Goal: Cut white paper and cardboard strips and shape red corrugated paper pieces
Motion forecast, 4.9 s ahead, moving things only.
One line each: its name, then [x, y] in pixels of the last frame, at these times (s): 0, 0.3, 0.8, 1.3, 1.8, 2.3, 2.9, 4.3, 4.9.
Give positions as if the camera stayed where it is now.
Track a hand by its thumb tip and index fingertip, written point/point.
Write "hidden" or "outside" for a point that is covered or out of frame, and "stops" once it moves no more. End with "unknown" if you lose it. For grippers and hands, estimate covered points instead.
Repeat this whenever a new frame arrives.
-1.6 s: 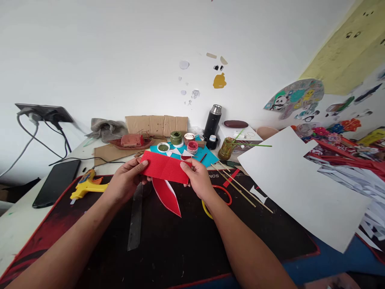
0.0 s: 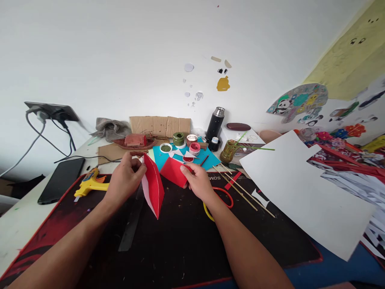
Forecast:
red corrugated paper rectangle: [175, 172] [172, 184] [171, 190] stops
red and white paper boat hull: [153, 185] [152, 188] [163, 196] [170, 181] [169, 177] [169, 176] [169, 175] [162, 182] [161, 173]
left hand: [145, 165]/[144, 157] [144, 166]/[144, 158] [157, 172]/[156, 160] [168, 174]/[167, 172] [165, 171]/[166, 170] [165, 170]/[166, 168] [162, 169]/[166, 167] [165, 170]/[164, 166] [158, 163]/[159, 160]
right hand: [180, 165]/[180, 171] [174, 175]/[176, 176] [164, 182]/[164, 177] [176, 169]/[174, 167] [173, 171]/[173, 171] [175, 170]/[174, 172] [176, 170]/[174, 172] [167, 181]/[166, 172] [170, 178]/[167, 173]

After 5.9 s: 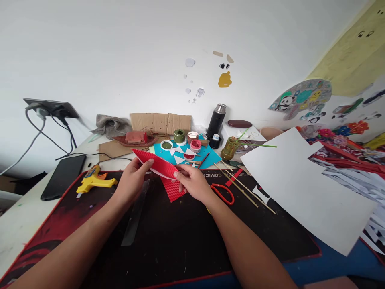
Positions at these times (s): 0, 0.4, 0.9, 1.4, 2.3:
red and white paper boat hull: [157, 165] [160, 163] [158, 161] [166, 161] [163, 162]
left hand: [156, 157]/[154, 158] [158, 160]/[160, 157] [151, 157]/[152, 155] [143, 150]/[149, 152] [115, 136]/[118, 137]
right hand: [173, 172]/[171, 168] [175, 171]/[173, 168] [180, 163]/[177, 160] [185, 159]/[184, 161] [190, 156]/[185, 158]

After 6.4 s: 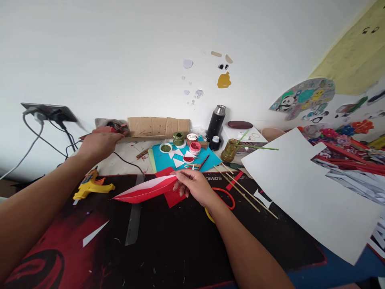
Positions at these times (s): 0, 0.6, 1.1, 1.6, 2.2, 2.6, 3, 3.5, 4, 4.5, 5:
red and white paper boat hull: [147, 189] [146, 190] [148, 190] [143, 206] [143, 210] stops
cardboard strip printed PRESSURE COOKER: [128, 139] [127, 138] [127, 141] [127, 143] [135, 152] [145, 154] [146, 161] [147, 163] [147, 163] [148, 163] [145, 163]
small green leaf cutout: hidden hidden hidden hidden [161, 151] [167, 152] [165, 158] [155, 147] [148, 139] stops
small brown stick: hidden hidden hidden hidden [173, 157] [180, 159] [178, 161] [177, 162] [177, 162] [177, 163] [176, 167]
left hand: [117, 137]/[123, 136] [118, 137]/[121, 137] [114, 138]/[118, 137] [121, 146]/[126, 144] [121, 161]/[135, 157] [132, 166]/[143, 162] [164, 162]/[163, 160] [164, 161]/[163, 162] [148, 139]/[147, 139] [166, 148]/[166, 149] [175, 164]/[174, 168]
right hand: [175, 172]/[170, 177] [174, 172]/[170, 177] [174, 173]/[170, 177] [170, 185]/[165, 186] [183, 163]/[182, 170] [185, 163]/[188, 172] [185, 164]/[187, 173] [184, 165]/[187, 174] [183, 165]/[185, 175] [183, 165]/[185, 175] [181, 168]/[183, 177]

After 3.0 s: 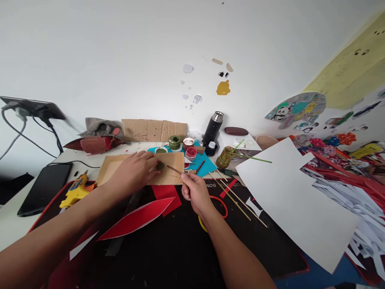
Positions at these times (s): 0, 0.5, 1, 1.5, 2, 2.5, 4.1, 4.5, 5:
cardboard strip printed PRESSURE COOKER: [140, 169] [141, 170] [141, 171] [143, 171] [139, 171] [139, 171] [143, 156] [125, 159] [112, 155]
small green leaf cutout: [160, 166] [150, 152] [143, 142] [144, 143] [144, 144] [144, 144] hidden hidden hidden
left hand: [159, 169]/[158, 167] [159, 169]/[158, 169] [143, 142]/[142, 142] [162, 155]/[162, 154] [170, 172]/[169, 175] [168, 168]/[169, 171] [111, 160]/[112, 170] [119, 161]/[119, 169] [107, 164]/[101, 161]
right hand: [180, 174]/[182, 182] [180, 174]/[182, 182] [179, 174]/[180, 183] [179, 174]/[180, 183] [176, 177]/[178, 185] [178, 175]/[179, 183] [189, 169]/[191, 177] [180, 175]/[184, 183] [161, 198]/[162, 194]

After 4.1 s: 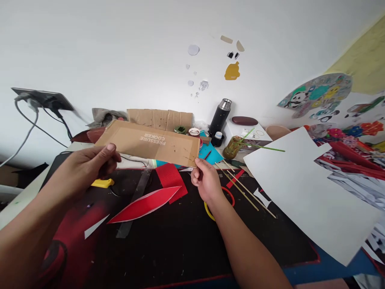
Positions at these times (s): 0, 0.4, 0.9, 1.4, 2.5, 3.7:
red and white paper boat hull: [144, 205] [144, 205] [144, 205] [139, 209] [144, 192] [142, 202]
cardboard strip printed PRESSURE COOKER: [149, 144] [131, 146] [118, 142] [124, 145] [124, 144] [107, 141]
left hand: [116, 146]/[118, 157] [125, 149]/[125, 156] [113, 151]/[108, 148] [119, 152]/[118, 154] [126, 153]/[125, 152] [115, 151]/[114, 147]
right hand: [195, 158]/[198, 166] [187, 163]/[190, 172] [167, 186]/[168, 182] [172, 187]/[170, 192] [176, 181]/[176, 187] [177, 178]/[181, 177]

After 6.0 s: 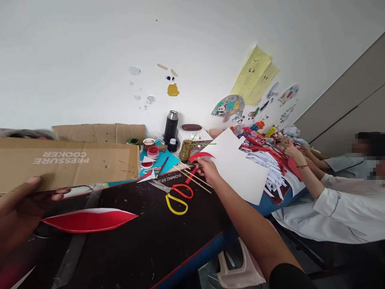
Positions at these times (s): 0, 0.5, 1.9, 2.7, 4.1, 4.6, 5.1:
cardboard strip printed PRESSURE COOKER: hidden hidden [74, 171] [53, 157] outside outside [21, 155]
scissors with red and yellow handles: [172, 193] [172, 193] [172, 193] [172, 193] [167, 209] [169, 198] [140, 196]
right hand: [197, 154]/[198, 159] [161, 172]/[159, 179] [140, 166]/[143, 176] [116, 190]/[114, 196] [176, 212]/[174, 205] [179, 196]/[172, 193] [151, 194]/[149, 189]

